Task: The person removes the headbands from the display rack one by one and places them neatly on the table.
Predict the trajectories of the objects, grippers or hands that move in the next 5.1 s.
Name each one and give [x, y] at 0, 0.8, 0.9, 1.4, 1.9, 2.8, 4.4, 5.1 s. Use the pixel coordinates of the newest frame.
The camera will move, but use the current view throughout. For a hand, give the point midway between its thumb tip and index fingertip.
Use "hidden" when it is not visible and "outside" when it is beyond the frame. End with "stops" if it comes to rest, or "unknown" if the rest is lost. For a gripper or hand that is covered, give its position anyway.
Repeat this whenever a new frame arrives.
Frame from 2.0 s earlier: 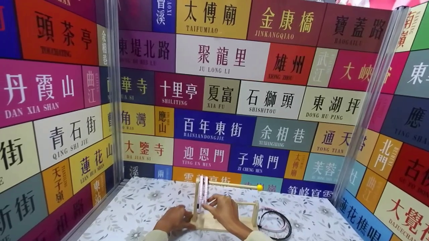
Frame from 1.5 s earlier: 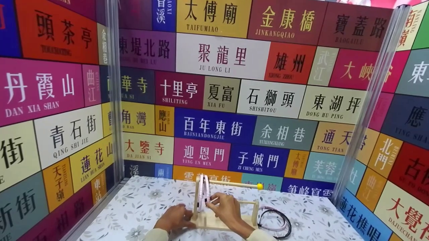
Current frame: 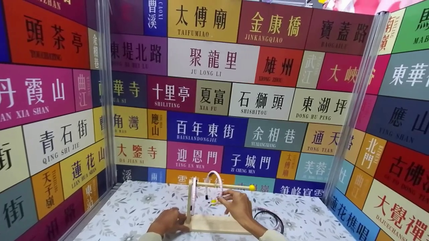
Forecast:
pale pink headband with black tips: [214, 185] [228, 184] [230, 184] [240, 183] [248, 182] [260, 186] hidden [268, 226]
right hand: [223, 192] [238, 191] [240, 191] [250, 190] [259, 189] [271, 194] unknown

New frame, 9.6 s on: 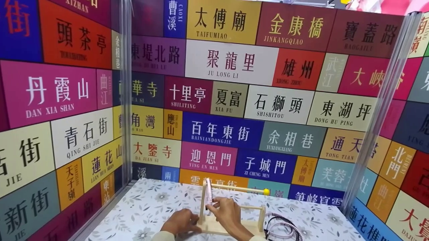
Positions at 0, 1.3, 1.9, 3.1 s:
pale pink toothed headband: [209, 194] [223, 186] [235, 186] hidden
right hand: [212, 200] [229, 193] [241, 192] unknown

